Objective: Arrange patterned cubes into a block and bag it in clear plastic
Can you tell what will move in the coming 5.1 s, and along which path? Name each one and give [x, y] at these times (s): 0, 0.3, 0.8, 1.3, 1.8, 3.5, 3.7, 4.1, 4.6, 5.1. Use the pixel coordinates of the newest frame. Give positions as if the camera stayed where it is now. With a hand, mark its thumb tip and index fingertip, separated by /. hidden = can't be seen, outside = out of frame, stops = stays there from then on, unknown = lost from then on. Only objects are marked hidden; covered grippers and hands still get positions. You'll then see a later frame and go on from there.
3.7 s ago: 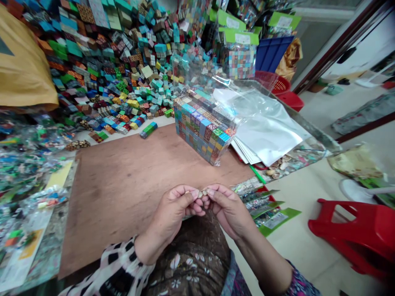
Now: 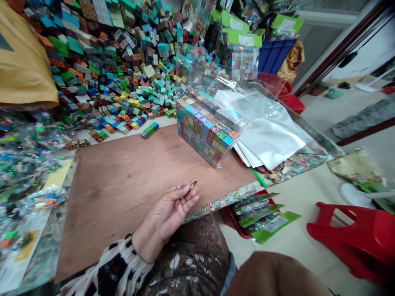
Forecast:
peanut in shell: [193, 185] [192, 187] [196, 187] [197, 188] [197, 190] [195, 190] [199, 192] [209, 199] [296, 165] hidden
left hand: [188, 191]/[187, 185] [188, 191]/[187, 186] [192, 194]/[190, 188] [193, 194]/[192, 190] [192, 195]/[192, 190] [193, 187]/[197, 185] [198, 192]/[199, 187] [210, 199]/[205, 191] [208, 205]/[214, 199] [210, 207]/[213, 200]

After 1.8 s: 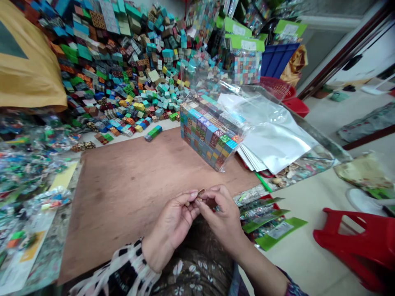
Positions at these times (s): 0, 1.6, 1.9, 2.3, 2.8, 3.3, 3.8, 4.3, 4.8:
peanut in shell: [201, 193] [198, 193] [203, 196] [213, 203] [302, 169] hidden hidden hidden hidden
peanut in shell: hidden hidden hidden hidden hidden hidden hidden [258, 181] [246, 181]
left hand: [196, 198]/[196, 193] [196, 190]/[200, 188] [202, 195]/[202, 190] [214, 203]/[208, 194] [211, 209]/[217, 203] [213, 211]/[216, 204] [216, 212]/[218, 206] [222, 214]/[214, 214] [215, 214]/[214, 205]

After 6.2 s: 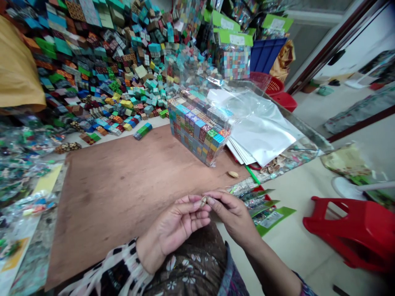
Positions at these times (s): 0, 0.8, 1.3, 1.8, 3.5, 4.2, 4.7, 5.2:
peanut in shell: [204, 201] [204, 202] [205, 203] [206, 204] [195, 191] [200, 193] [199, 195] [191, 197]
left hand: [202, 205]/[201, 200] [203, 208]/[200, 201] [205, 210]/[200, 203] [207, 210]/[200, 204] [193, 194]/[194, 192] [199, 198]/[195, 195] [199, 198]/[197, 196] [187, 198]/[191, 202]
right hand: [209, 200]/[202, 197] [208, 204]/[203, 200] [207, 205]/[203, 202] [208, 205]/[206, 205] [222, 233]/[218, 238] [200, 198]/[199, 195] [201, 198]/[195, 197] [193, 202]/[183, 201]

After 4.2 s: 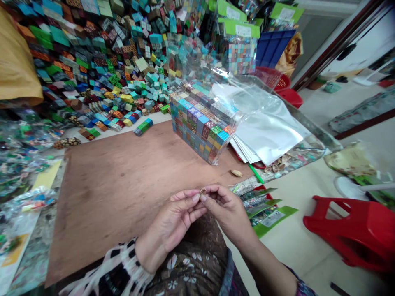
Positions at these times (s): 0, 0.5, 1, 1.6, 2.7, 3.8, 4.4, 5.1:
peanut in shell: [202, 192] [200, 194] [192, 195] [196, 198] [190, 194] [290, 155] hidden hidden
left hand: [201, 197]/[197, 194] [201, 197]/[199, 195] [188, 197]/[193, 201] [187, 196]/[191, 200] [189, 191]/[190, 196] stops
right hand: [202, 197]/[201, 194] [203, 198]/[196, 196] [195, 201]/[184, 199] [193, 200]/[186, 197] [215, 234]/[203, 202] [292, 157]/[292, 152] [270, 161]/[283, 151] [277, 158]/[286, 149]

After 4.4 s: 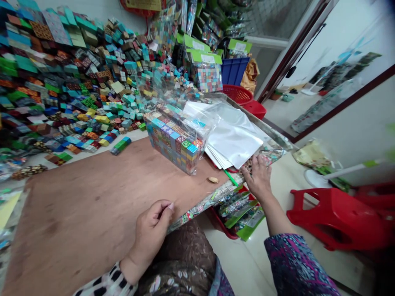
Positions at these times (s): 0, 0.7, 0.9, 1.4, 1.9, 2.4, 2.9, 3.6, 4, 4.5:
peanut in shell: [213, 180] [213, 180] [213, 180] [213, 180] [213, 180] [196, 195] [178, 211] [183, 222] [184, 224] [186, 227]
left hand: [171, 206]/[174, 209] [171, 206]/[174, 209] [171, 206]/[174, 209] [172, 207]/[174, 209] [172, 207]/[175, 209] [174, 209]/[179, 205] [180, 215]/[179, 210] [181, 220]/[176, 209] [188, 235]/[180, 201] [185, 221]/[184, 204]
right hand: [242, 166]/[252, 156] [247, 162]/[255, 154] [253, 155]/[260, 150] [259, 152]/[264, 147] [247, 167]/[246, 158] [199, 195]/[193, 200] [189, 212]/[186, 220] [181, 226]/[172, 205] [177, 240]/[179, 229] [178, 233]/[187, 230]

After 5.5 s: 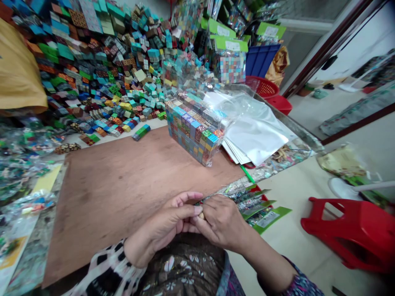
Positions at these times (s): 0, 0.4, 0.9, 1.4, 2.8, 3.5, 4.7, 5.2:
peanut in shell: [201, 215] [202, 215] [202, 214] [202, 212] [197, 208] hidden [194, 203] [195, 205]
left hand: [205, 209]/[202, 197] [205, 212]/[203, 198] [204, 214]/[200, 195] [200, 210]/[202, 197] [200, 208]/[197, 197] [197, 203]/[197, 196] stops
right hand: [196, 215]/[201, 220] [195, 217]/[200, 221] [195, 215]/[201, 217] [198, 214]/[205, 221] [202, 215]/[192, 206] [199, 207]/[191, 203] stops

